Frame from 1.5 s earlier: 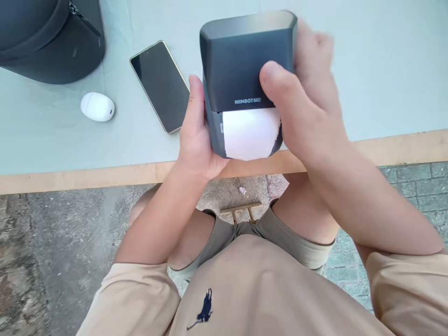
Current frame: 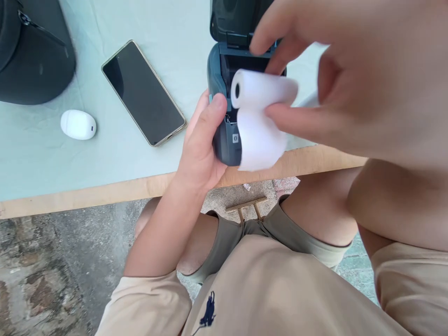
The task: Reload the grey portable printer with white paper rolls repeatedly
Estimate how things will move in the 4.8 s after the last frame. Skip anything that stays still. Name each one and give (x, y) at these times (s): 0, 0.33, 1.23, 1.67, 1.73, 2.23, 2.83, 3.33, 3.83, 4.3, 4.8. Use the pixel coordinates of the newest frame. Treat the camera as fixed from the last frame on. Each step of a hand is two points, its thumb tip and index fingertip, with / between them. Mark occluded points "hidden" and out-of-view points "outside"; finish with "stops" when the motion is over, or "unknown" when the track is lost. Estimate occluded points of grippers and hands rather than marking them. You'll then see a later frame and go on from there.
grey portable printer: (234, 105) (234, 107) (235, 106) (234, 109) (235, 111) (227, 125) (229, 116) (231, 117) (230, 111) (229, 105) (230, 122)
thick white paper roll with small core: (263, 93) outside (313, 89) stops
thin white paper roll with wide black core: (309, 101) (309, 101) (323, 102) (295, 104) (289, 104) hidden (205, 111) (214, 117) (222, 125) (231, 142) (222, 186)
left hand: (220, 87)/(245, 80) (193, 87)/(239, 79) (190, 81)/(241, 79) (189, 86)/(237, 85) (193, 89)/(238, 88) (204, 97)/(220, 103) (195, 91)/(231, 96) (197, 96)/(231, 95) (226, 130)/(216, 101) (239, 149)/(206, 73) (204, 124)/(217, 105)
right hand: (266, 115)/(267, 70) outside (304, 114)/(328, 79) unknown

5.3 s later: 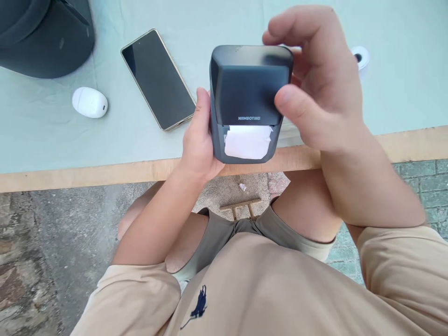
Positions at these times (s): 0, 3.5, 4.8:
thick white paper roll with small core: (359, 60) hidden (246, 110)
thin white paper roll with wide black core: (248, 142) (393, 56) (393, 56)
left hand: (199, 82)/(255, 77) (231, 88)/(252, 92) (235, 95)/(241, 95)

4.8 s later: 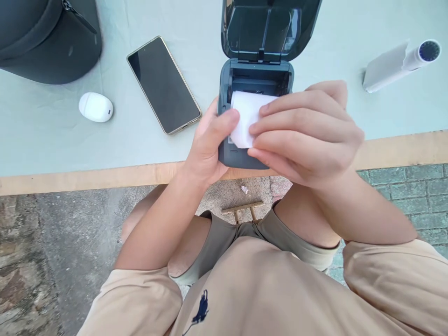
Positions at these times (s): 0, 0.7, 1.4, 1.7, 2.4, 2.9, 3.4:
grey portable printer: (255, 101) (258, 105) (261, 107) (259, 109) (261, 114) stops
thick white paper roll with small core: (251, 114) (260, 122) (260, 142) (258, 146) (259, 158) stops
left hand: (240, 99)/(246, 99) (256, 130)/(245, 92) (261, 143)/(239, 81) (261, 147)/(239, 81) (248, 117)/(250, 93) (248, 122)/(252, 90) (212, 93)/(253, 97)

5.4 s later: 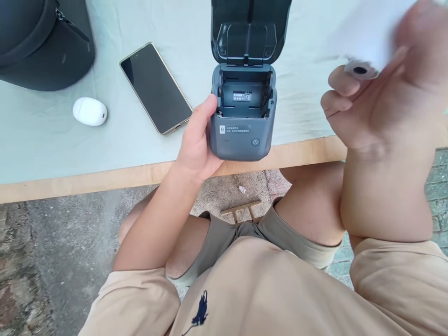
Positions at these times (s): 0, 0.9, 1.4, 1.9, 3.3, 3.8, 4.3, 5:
thick white paper roll with small core: (370, 39) (293, 76) stops
thin white paper roll with wide black core: (356, 61) (356, 61) hidden hidden (246, 108) (244, 125) (241, 134) (239, 143)
left hand: (212, 91)/(244, 94) (208, 91)/(247, 89) (212, 90)/(249, 87) (226, 95)/(243, 92) (243, 119)/(238, 97) (245, 121)/(238, 97) unknown

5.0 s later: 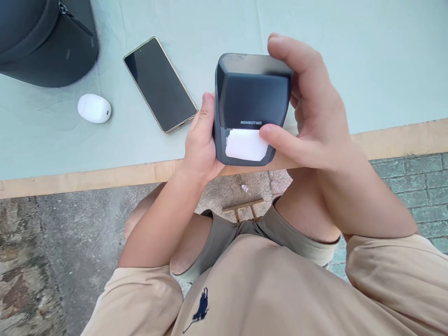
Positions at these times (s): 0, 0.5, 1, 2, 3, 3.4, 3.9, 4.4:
grey portable printer: (252, 108) (252, 107) (260, 104) (257, 107) (258, 107) (252, 109) (254, 108) (259, 111)
thick white paper roll with small core: (307, 72) (307, 72) (307, 72) (307, 72) (307, 72) (335, 42) (362, 35) (322, 51)
thin white paper roll with wide black core: (246, 145) (245, 145) (260, 112) (419, 33) (385, 52) stops
left hand: (207, 86)/(249, 84) (213, 84)/(247, 88) (238, 100)/(249, 91) (234, 95)/(243, 83) (234, 94)/(247, 83) (229, 94)/(239, 86) (231, 94)/(239, 84) (244, 104)/(246, 84)
right hand: (265, 135)/(265, 48) (265, 139)/(271, 53) (336, 44)/(315, 50) outside (308, 92)/(313, 45) (333, 61)/(373, 22) (367, 34)/outside (300, 89)/(322, 15)

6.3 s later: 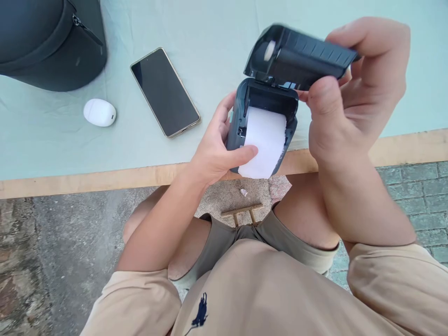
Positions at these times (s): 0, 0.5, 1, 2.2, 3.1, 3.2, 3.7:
grey portable printer: (265, 110) (262, 116) (265, 117) (260, 118) (257, 108) (257, 110) (266, 113)
thick white paper roll with small core: (265, 135) (259, 151) (260, 157) (258, 156) (258, 117) (260, 117) (270, 129)
left hand: (263, 145)/(246, 93) (263, 144)/(246, 91) (252, 138)/(246, 90) (223, 97)/(257, 99) (233, 98)/(251, 100) (236, 104)/(252, 101) (250, 118)/(264, 107)
right hand: (318, 86)/(333, 30) (273, 136)/(275, 122) unknown

